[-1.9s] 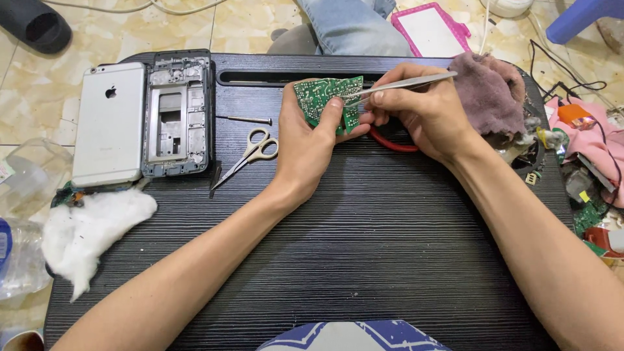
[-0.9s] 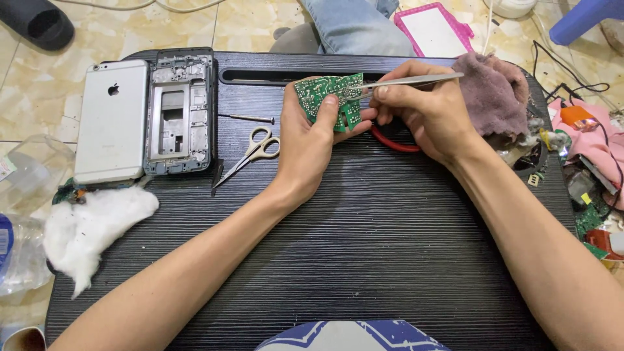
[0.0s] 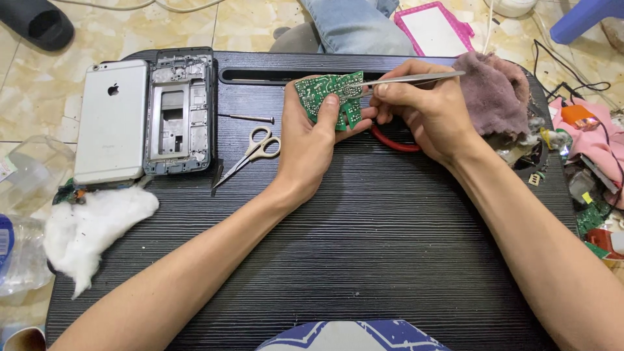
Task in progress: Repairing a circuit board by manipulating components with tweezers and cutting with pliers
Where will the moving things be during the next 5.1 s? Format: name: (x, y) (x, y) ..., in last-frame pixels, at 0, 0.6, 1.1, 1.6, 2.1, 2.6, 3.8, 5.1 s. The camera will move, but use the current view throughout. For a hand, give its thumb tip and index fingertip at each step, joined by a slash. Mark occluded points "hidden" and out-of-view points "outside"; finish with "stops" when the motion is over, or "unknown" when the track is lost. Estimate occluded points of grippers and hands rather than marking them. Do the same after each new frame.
left hand: (334, 94)/(326, 86) (335, 94)/(327, 85) (335, 94)/(327, 85) (339, 98)/(330, 81) (345, 102)/(330, 83) (344, 102)/(329, 84) (337, 101)/(327, 77) (343, 100)/(327, 85)

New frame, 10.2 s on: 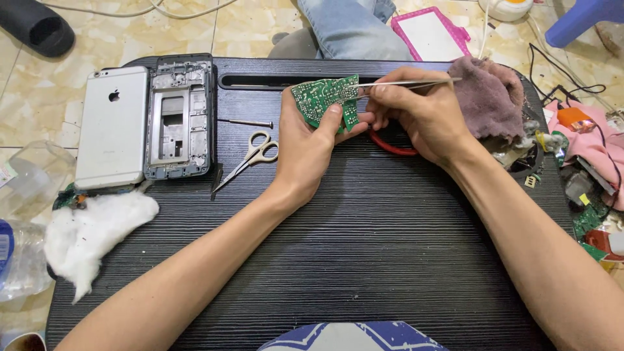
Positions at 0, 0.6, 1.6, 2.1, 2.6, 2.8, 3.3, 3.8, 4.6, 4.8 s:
metal tweezers: (405, 83) (418, 76) (423, 93) (422, 90) (421, 90) (420, 90) (419, 91) (422, 87) (418, 89) (416, 91)
left hand: (338, 105)/(324, 91) (336, 102)/(318, 94) (343, 97)/(334, 97) (336, 96)/(312, 97) (339, 99)/(318, 94) (341, 101)/(318, 95) (343, 100)/(321, 96) (338, 100)/(316, 95) (338, 103)/(319, 85) (337, 101)/(317, 86)
right hand: (376, 91)/(376, 94) (392, 84)/(387, 64) (375, 98)/(397, 96) (378, 97)/(397, 93) (375, 99)/(394, 94) (374, 100)/(393, 93) (371, 101)/(391, 95) (377, 95)/(396, 89) (377, 98)/(396, 94) (375, 99)/(395, 95)

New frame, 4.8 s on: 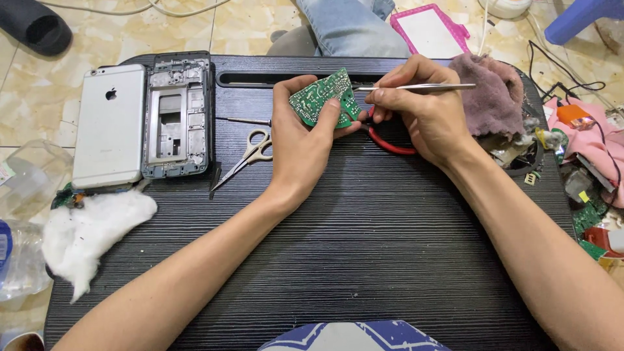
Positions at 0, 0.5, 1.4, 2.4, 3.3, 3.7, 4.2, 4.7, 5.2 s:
left hand: (335, 98)/(315, 83) (339, 103)/(318, 85) (340, 102)/(321, 87) (342, 101)/(322, 88) (341, 102)/(322, 89) (342, 101)/(324, 90) (345, 108)/(321, 87) stops
right hand: (373, 97)/(394, 92) (369, 104)/(390, 99) (371, 102)/(388, 97) (368, 108)/(383, 99) stops

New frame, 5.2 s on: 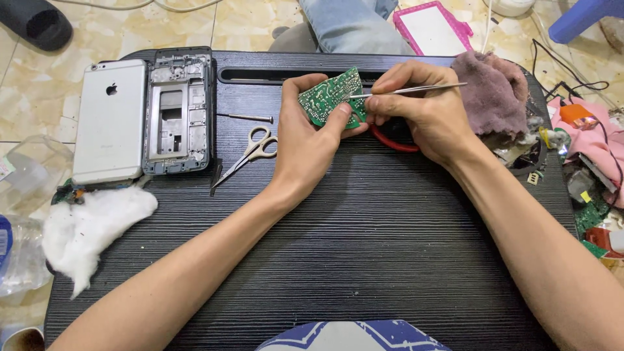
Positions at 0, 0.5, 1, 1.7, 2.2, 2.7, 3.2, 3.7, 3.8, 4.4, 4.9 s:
green circuit board: (332, 97) (337, 95) (329, 95) (335, 97) (321, 94) (312, 84) (313, 83) (314, 85) (314, 85) (317, 85) (320, 86)
metal tweezers: (409, 90) (411, 86) (411, 89) (413, 88) (414, 94) (359, 152) (332, 139) stops
red-handled pliers: (388, 136) (388, 136) (388, 136) (388, 136) (388, 136) (388, 136) (388, 136) (365, 116) (370, 116) (378, 113) (363, 98)
left hand: (347, 104)/(326, 83) (347, 104)/(329, 82) (340, 102)/(319, 83) (344, 100)/(330, 83) (327, 96)/(301, 80) (317, 92)/(300, 67) (314, 92)/(301, 66) (335, 104)/(303, 69) (333, 103)/(301, 71) (338, 105)/(304, 70) (340, 104)/(308, 67)
right hand: (369, 102)/(382, 98) (374, 98)/(388, 94) (373, 104)/(382, 88) (376, 97)/(383, 84) (373, 89)/(380, 82) (355, 123)/(344, 121) (364, 123)/(360, 98) (362, 120)/(358, 106) (368, 120)/(363, 105) (368, 114)/(379, 102) (363, 106)/(366, 86)

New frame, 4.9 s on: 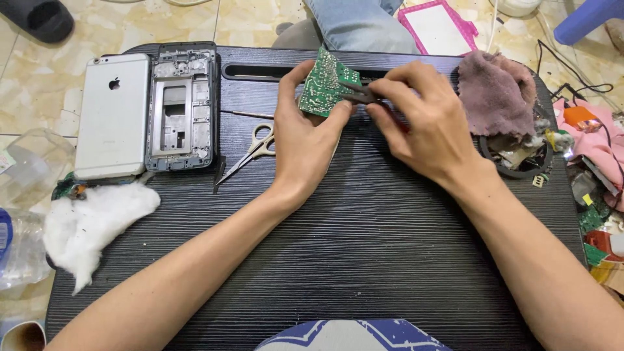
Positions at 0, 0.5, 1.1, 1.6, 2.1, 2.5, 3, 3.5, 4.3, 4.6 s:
left hand: (347, 102)/(315, 64) (345, 95)/(316, 60) (341, 99)/(328, 72) (342, 101)/(331, 72) (342, 102)/(334, 76) (341, 98)/(322, 71) (341, 101)/(330, 73) (342, 101)/(336, 75) (339, 95)/(329, 74) (338, 92)/(329, 78)
right hand: (370, 105)/(374, 85) (360, 105)/(381, 89) (355, 108)/(376, 99) (356, 108)/(376, 101) (357, 110)/(375, 105) (356, 106)/(375, 97) (354, 108)/(378, 104) (356, 112)/(377, 107) (366, 109)/(373, 94) (371, 105)/(376, 88)

